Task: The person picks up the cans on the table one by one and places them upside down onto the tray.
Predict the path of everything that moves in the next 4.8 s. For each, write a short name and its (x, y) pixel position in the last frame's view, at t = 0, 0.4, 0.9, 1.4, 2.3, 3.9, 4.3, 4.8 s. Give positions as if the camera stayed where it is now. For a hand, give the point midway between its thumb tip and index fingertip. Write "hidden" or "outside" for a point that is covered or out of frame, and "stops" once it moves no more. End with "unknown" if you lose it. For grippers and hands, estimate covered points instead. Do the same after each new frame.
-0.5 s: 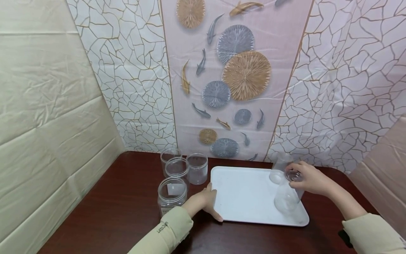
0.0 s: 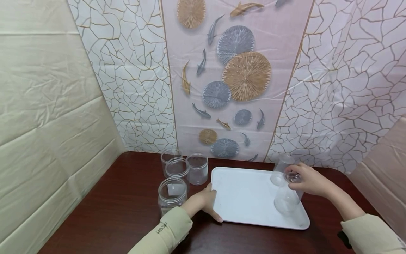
left hand: (222, 204) (222, 204) (222, 204) (222, 204) (229, 204) (182, 142) (182, 146) (183, 159)
right hand: (289, 179) (289, 181) (290, 185) (289, 186) (286, 178) (249, 189) (244, 195) (241, 198)

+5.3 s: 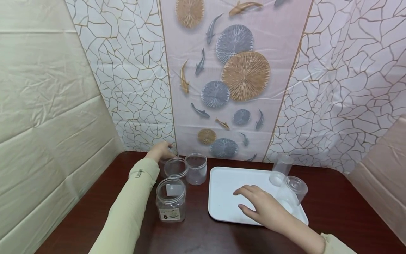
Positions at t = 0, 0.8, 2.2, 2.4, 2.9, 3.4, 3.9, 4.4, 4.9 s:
large clear plastic jar: (170, 157) (164, 154) (175, 137) (186, 137) (203, 138) (216, 142) (231, 150) (241, 157) (244, 156)
left hand: (178, 151) (174, 145) (178, 132) (183, 132) (192, 131) (202, 135) (214, 144) (221, 153) (225, 152)
right hand: (240, 199) (242, 194) (254, 173) (253, 169) (253, 165) (254, 158) (262, 146) stops

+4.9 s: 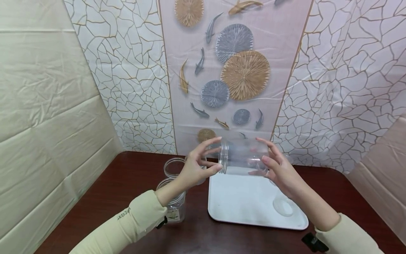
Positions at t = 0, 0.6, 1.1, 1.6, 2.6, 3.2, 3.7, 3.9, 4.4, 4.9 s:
large clear plastic jar: (244, 157) (249, 151) (252, 149) (249, 153) (246, 164) (247, 161) (249, 168) (250, 169) stops
left hand: (225, 152) (229, 154) (234, 167) (231, 180) (226, 201) stops
right hand: (261, 146) (267, 141) (270, 140) (267, 143) (257, 153) (254, 150) (251, 155) (250, 157) (251, 160) (251, 161)

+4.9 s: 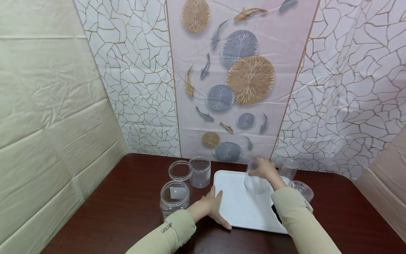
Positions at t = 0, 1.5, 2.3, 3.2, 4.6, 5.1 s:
left hand: (229, 207) (230, 205) (233, 178) (220, 154) (212, 164) (210, 164)
right hand: (255, 165) (246, 163) (246, 163) (254, 164) (246, 167) (245, 167)

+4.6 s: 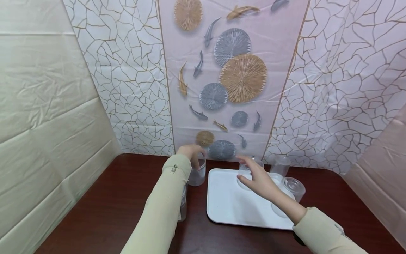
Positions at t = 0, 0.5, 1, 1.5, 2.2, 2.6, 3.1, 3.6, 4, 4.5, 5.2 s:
frosted plastic jar: (196, 170) (195, 170) (194, 159) (200, 150) (207, 141) (211, 139) (217, 143) (224, 152) (227, 164) (227, 172) (234, 173)
left hand: (206, 163) (204, 162) (203, 153) (204, 143) (206, 135) (205, 132) (206, 136) (209, 147) (210, 158) (210, 167) (214, 169)
right hand: (240, 165) (239, 165) (240, 163) (241, 161) (246, 155) (247, 152) (251, 151) (253, 151) (251, 160) (248, 166) (254, 164)

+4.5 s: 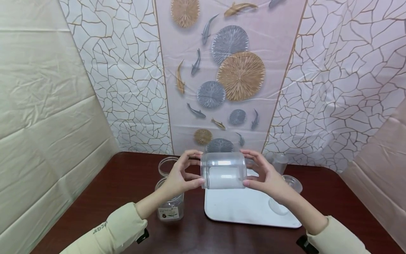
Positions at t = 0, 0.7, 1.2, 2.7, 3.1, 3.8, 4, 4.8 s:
frosted plastic jar: (224, 171) (231, 171) (240, 170) (242, 173) (242, 174) (245, 174) (246, 174) (247, 185)
left hand: (207, 165) (212, 167) (220, 178) (227, 200) (224, 199) (219, 200) unknown
right hand: (245, 165) (252, 162) (258, 158) (256, 160) (255, 161) (252, 163) (251, 164) (249, 171)

